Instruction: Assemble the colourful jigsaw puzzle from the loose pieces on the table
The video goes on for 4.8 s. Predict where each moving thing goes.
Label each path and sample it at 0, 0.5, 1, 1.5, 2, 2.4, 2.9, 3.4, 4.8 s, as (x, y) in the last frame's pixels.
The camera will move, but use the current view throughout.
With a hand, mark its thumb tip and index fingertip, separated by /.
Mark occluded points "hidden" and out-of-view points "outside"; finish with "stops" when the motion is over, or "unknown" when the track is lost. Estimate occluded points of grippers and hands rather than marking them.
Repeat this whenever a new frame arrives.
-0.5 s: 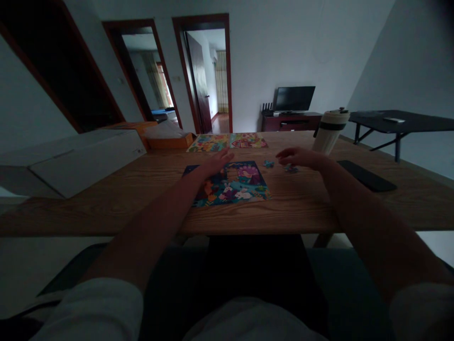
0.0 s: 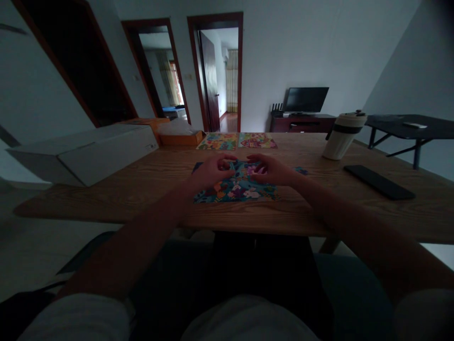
dark blue puzzle piece: (301, 170) (301, 170) (301, 170) (301, 170) (300, 171) (298, 169) (298, 171) (281, 168) (242, 161)
left hand: (234, 173)/(235, 160) (185, 200)/(187, 189) (186, 200)/(192, 194) (187, 204)/(194, 201) (192, 202)/(196, 198) (193, 201)/(196, 200) (218, 168)/(221, 168) (235, 165)/(236, 164) (240, 164)/(238, 160)
right hand: (254, 177)/(246, 159) (266, 168)/(263, 159) (276, 160)/(273, 153) (301, 159)/(302, 158) (296, 169)/(296, 168) (294, 169)/(294, 166) (296, 173)/(299, 172) (277, 167)/(277, 162) (246, 160)/(247, 157)

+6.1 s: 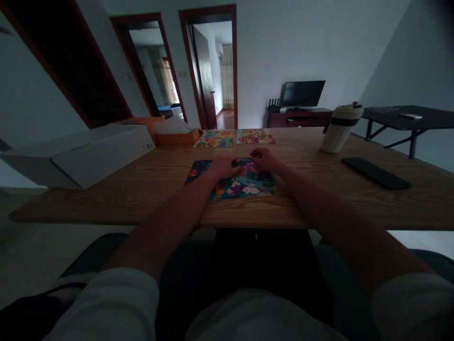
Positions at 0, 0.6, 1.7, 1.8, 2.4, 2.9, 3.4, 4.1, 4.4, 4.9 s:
left hand: (243, 168)/(238, 167) (241, 171)/(242, 168) (232, 165)/(230, 159) (235, 165)/(233, 161) (238, 169)/(240, 167) (236, 169)/(238, 168) (237, 170)/(241, 168) (225, 157)/(230, 155) stops
right hand: (252, 158)/(250, 157) (248, 168)/(246, 167) (251, 164)/(249, 164) (249, 166)/(249, 164) (248, 169)/(246, 169) (247, 170)/(244, 171) (250, 166)/(245, 166) (276, 164)/(276, 164) (273, 166)/(277, 165) (274, 165)/(275, 157)

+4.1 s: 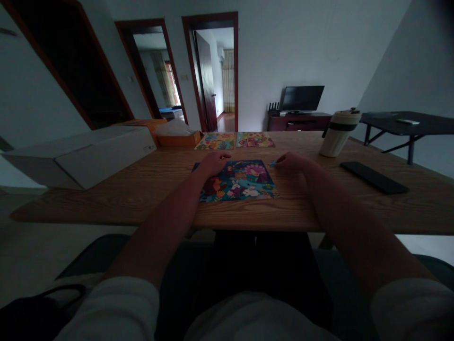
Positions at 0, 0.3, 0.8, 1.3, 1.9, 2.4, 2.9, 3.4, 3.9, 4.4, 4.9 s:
teal puzzle piece: (273, 164) (273, 164) (274, 163) (258, 158) (243, 171) (242, 171) (241, 171) (242, 172) (242, 172) hidden hidden
left hand: (225, 159)/(230, 158) (225, 159)/(230, 157) (226, 161)/(230, 158) (229, 163)/(233, 160) (240, 180)/(239, 175) (237, 178)/(237, 175) (237, 172)/(234, 172) (242, 180)/(240, 175) stops
right hand: (276, 167)/(276, 167) (273, 169)/(277, 168) (274, 169)/(275, 160) (252, 167)/(256, 157) (252, 176)/(248, 175) (251, 176)/(250, 178) (250, 176)/(242, 174) (247, 178)/(245, 179) (248, 176)/(245, 177) (253, 178)/(249, 173) (249, 169)/(250, 167)

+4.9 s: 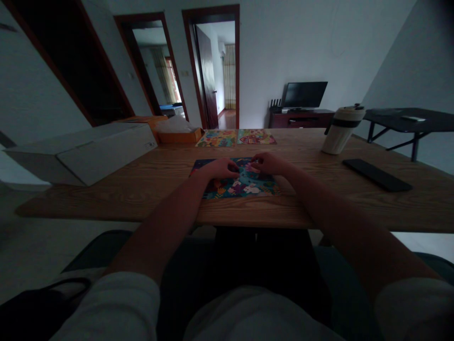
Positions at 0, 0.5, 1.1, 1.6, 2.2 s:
left hand: (239, 176)/(239, 172) (239, 176)/(240, 173) (239, 165)/(238, 163) (214, 268)/(214, 257) (222, 269)/(217, 250)
right hand: (250, 166)/(251, 164) (243, 175)/(240, 172) (254, 142)/(251, 139) (312, 260)/(315, 238) (287, 259)/(304, 236)

